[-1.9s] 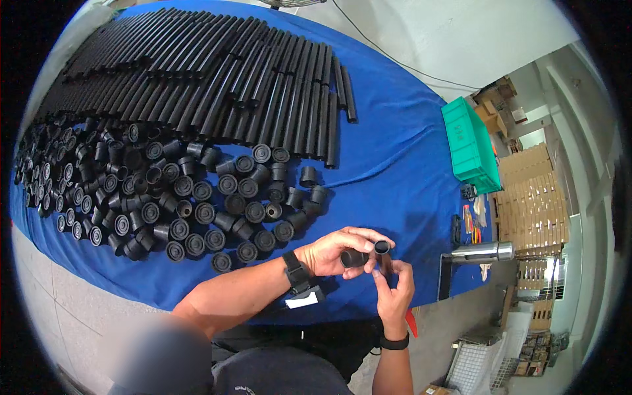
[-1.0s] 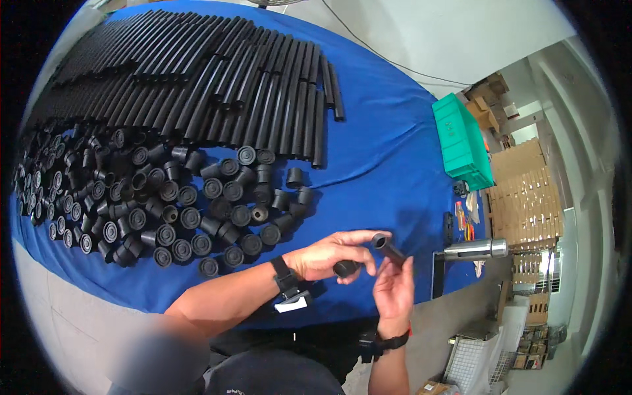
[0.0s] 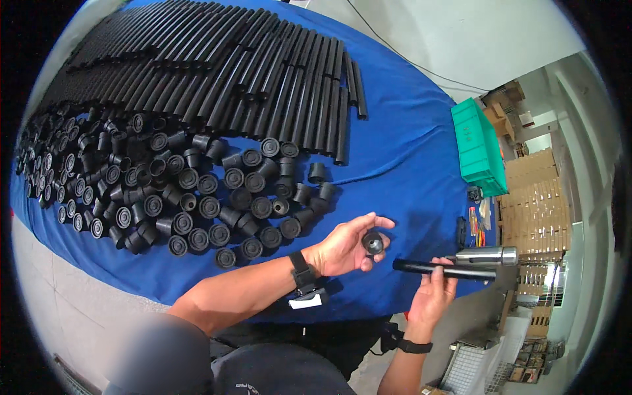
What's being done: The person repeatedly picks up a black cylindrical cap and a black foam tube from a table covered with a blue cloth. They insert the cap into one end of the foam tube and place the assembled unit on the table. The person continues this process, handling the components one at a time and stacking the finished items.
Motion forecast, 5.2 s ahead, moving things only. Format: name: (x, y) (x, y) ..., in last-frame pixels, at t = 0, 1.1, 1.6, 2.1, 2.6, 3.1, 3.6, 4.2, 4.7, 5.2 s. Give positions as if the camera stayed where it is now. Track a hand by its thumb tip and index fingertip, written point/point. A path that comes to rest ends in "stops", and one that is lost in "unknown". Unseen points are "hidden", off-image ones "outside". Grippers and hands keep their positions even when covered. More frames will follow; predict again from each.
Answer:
black foam tube: (444, 271) (393, 265) (396, 273) (368, 288) (352, 287) (348, 283) (356, 301) (349, 295) (358, 302) (348, 292)
black cylindrical cap: (372, 243) (359, 265) (366, 252) (372, 240) (360, 231) (358, 233) (351, 248) (347, 245) (358, 247) (352, 249)
left hand: (375, 217)/(392, 227) (380, 256)/(401, 249) (371, 231)/(390, 234) (376, 221)/(383, 233) (356, 200)/(371, 228) (361, 207)/(367, 233) (351, 197)/(373, 226) (352, 199)/(361, 231) (350, 194)/(374, 224) (367, 215)/(364, 234)
right hand: (438, 268)/(444, 261) (409, 269)/(391, 272) (382, 278)/(393, 270) (366, 302)/(357, 292) (356, 295)/(338, 288) (342, 292)/(337, 291) (369, 302)/(342, 305) (349, 304)/(335, 306) (354, 324)/(342, 314) (338, 313)/(337, 312)

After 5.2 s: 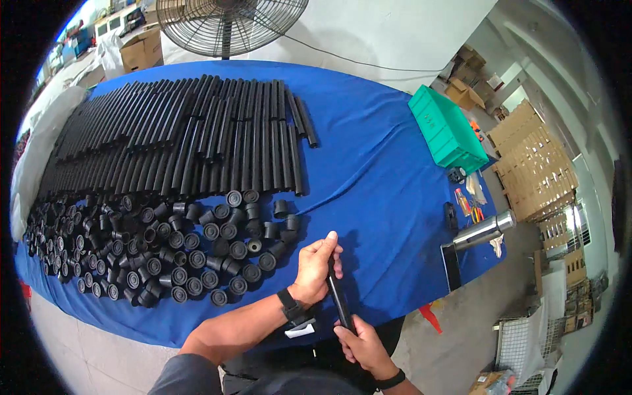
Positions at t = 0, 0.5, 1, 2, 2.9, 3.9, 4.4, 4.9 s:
black foam tube: (342, 307) (345, 300) (362, 300) (354, 297) (366, 287) (360, 289) (361, 295) (362, 298)
black cylindrical cap: (331, 267) (331, 255) (347, 256) (340, 258) (347, 249) (341, 250) stops
left hand: (334, 233)/(338, 251) (335, 234)/(339, 248) (369, 255)/(362, 261) (355, 246)/(347, 263) (362, 238)/(356, 252) (358, 238)/(353, 252) (356, 235)/(350, 254) (360, 239)/(352, 258)
right hand: (337, 328)/(338, 328) (317, 325)/(312, 327) (348, 326)/(338, 324) (365, 330)/(355, 326) (381, 326)/(386, 329) (358, 328)/(359, 316) (363, 328)/(360, 320) (360, 331)/(360, 322)

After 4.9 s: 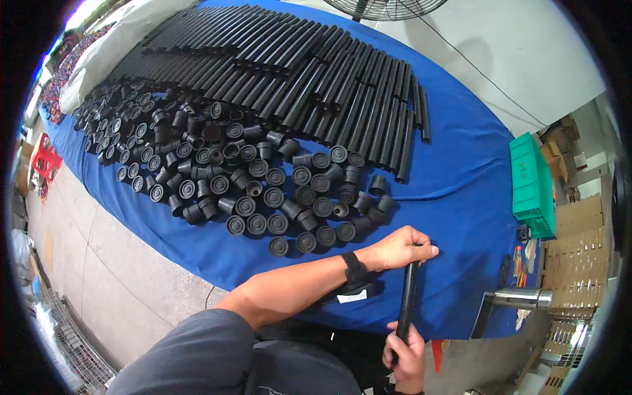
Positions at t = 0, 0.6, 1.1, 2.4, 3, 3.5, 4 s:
black foam tube: (406, 306) (412, 305) (409, 307) (411, 294) (465, 248) (514, 176) (507, 176)
black cylindrical cap: (414, 253) (415, 251) (411, 252) (403, 245) (470, 203) (514, 156) (506, 159)
left hand: (439, 250)/(422, 264) (438, 247)/(421, 265) (434, 245)/(418, 261) (427, 237)/(413, 250) (437, 193)/(448, 204) (441, 240)/(437, 237) (443, 243)/(438, 239)
right hand: (388, 336)/(391, 327) (400, 339)/(396, 330) (399, 336)/(396, 326) (409, 326)/(398, 327) (451, 284)/(460, 287) (506, 193)/(510, 197) (501, 190)/(506, 197)

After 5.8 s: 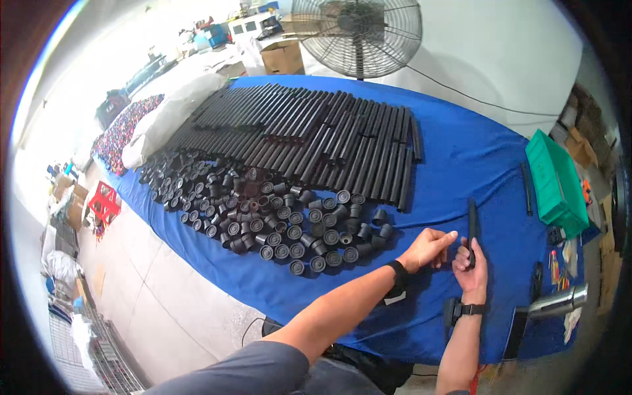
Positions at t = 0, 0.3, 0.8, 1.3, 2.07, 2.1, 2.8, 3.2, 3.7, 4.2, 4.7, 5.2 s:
black foam tube: (472, 233) (470, 235) (472, 236) (467, 234) (458, 245) (458, 250) (424, 304) (420, 296) (438, 297) (433, 294) (425, 296) (422, 286)
black cylindrical cap: (386, 231) (396, 239) (413, 252) (430, 266) (422, 268) (423, 272) (401, 301) (403, 296) (412, 305) (411, 300) (409, 297) (404, 297)
left hand: (455, 231)/(446, 254) (430, 259)/(422, 251) (389, 236)/(384, 226) (428, 250)/(432, 267) (432, 252)/(437, 264) (434, 253)/(438, 264) (415, 307)/(445, 308) (420, 297)/(448, 298) (430, 303)/(454, 298) (428, 303)/(450, 298) (426, 299)/(448, 297) (425, 297)/(446, 294)
right hand: (476, 240)/(464, 240) (468, 243)/(460, 239) (467, 239)/(460, 238) (467, 240)/(458, 237) (459, 264)/(455, 263) (456, 275)/(455, 271) (432, 323)/(448, 316) (432, 321)/(444, 310) (476, 314)/(463, 308) (442, 314)/(463, 303) (436, 320)/(451, 311) (454, 314)/(445, 299)

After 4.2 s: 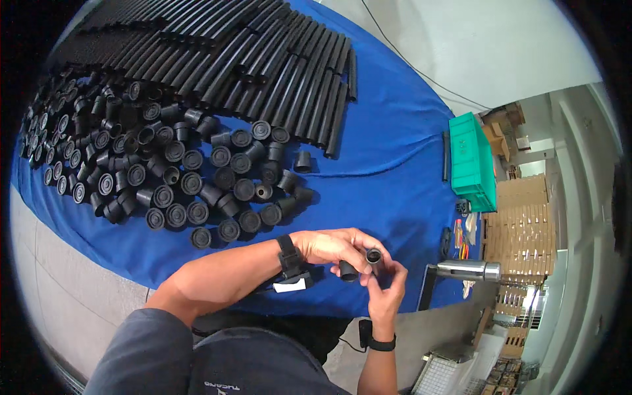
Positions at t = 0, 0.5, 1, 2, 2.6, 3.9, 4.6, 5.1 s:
black foam tube: (379, 268) (376, 273) (371, 263) (379, 281) (377, 275) (352, 283) (340, 272) (348, 280)
black cylindrical cap: (349, 270) (349, 268) (346, 270) (341, 271) (357, 237) (354, 220) stops
left hand: (370, 274)/(389, 267) (369, 272)/(388, 267) (373, 273)/(386, 264) (370, 277)/(388, 273) (364, 199)/(368, 236) (352, 187)/(371, 220) (356, 190)/(358, 219) (337, 175)/(366, 208)
right hand: (368, 275)/(389, 265) (366, 283)/(380, 275) (387, 280)/(376, 262) (364, 289)/(379, 276) (384, 276)/(369, 272) (349, 302)/(345, 281) (333, 295)/(333, 279) (346, 296)/(335, 283)

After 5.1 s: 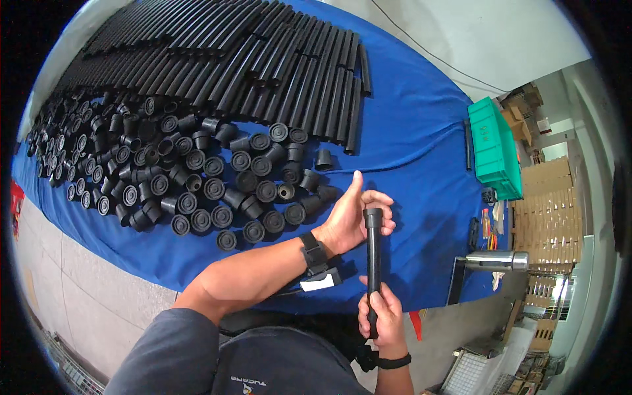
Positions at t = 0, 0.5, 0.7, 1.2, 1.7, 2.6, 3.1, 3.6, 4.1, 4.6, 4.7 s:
black foam tube: (374, 276) (362, 276) (364, 265) (369, 284) (372, 282) (384, 274) (386, 282) (390, 274) (391, 279) (390, 272) (389, 273)
black cylindrical cap: (373, 217) (364, 223) (365, 214) (374, 229) (375, 231) (380, 229) stops
left hand: (358, 171)/(389, 202) (367, 180)/(375, 215) (366, 180)/(377, 213) (401, 224)/(382, 239) (398, 236)/(381, 242) (402, 217)/(384, 233) (404, 221)/(388, 239) stops
right hand: (373, 292)/(362, 280) (354, 296)/(350, 286) (354, 298)/(362, 282) (362, 307)/(358, 292) (364, 308)/(362, 294) (371, 304)/(383, 289) (387, 311)/(380, 301) (386, 308)/(390, 297) (390, 308)/(387, 296) (386, 304)/(387, 296) (386, 304)/(385, 296)

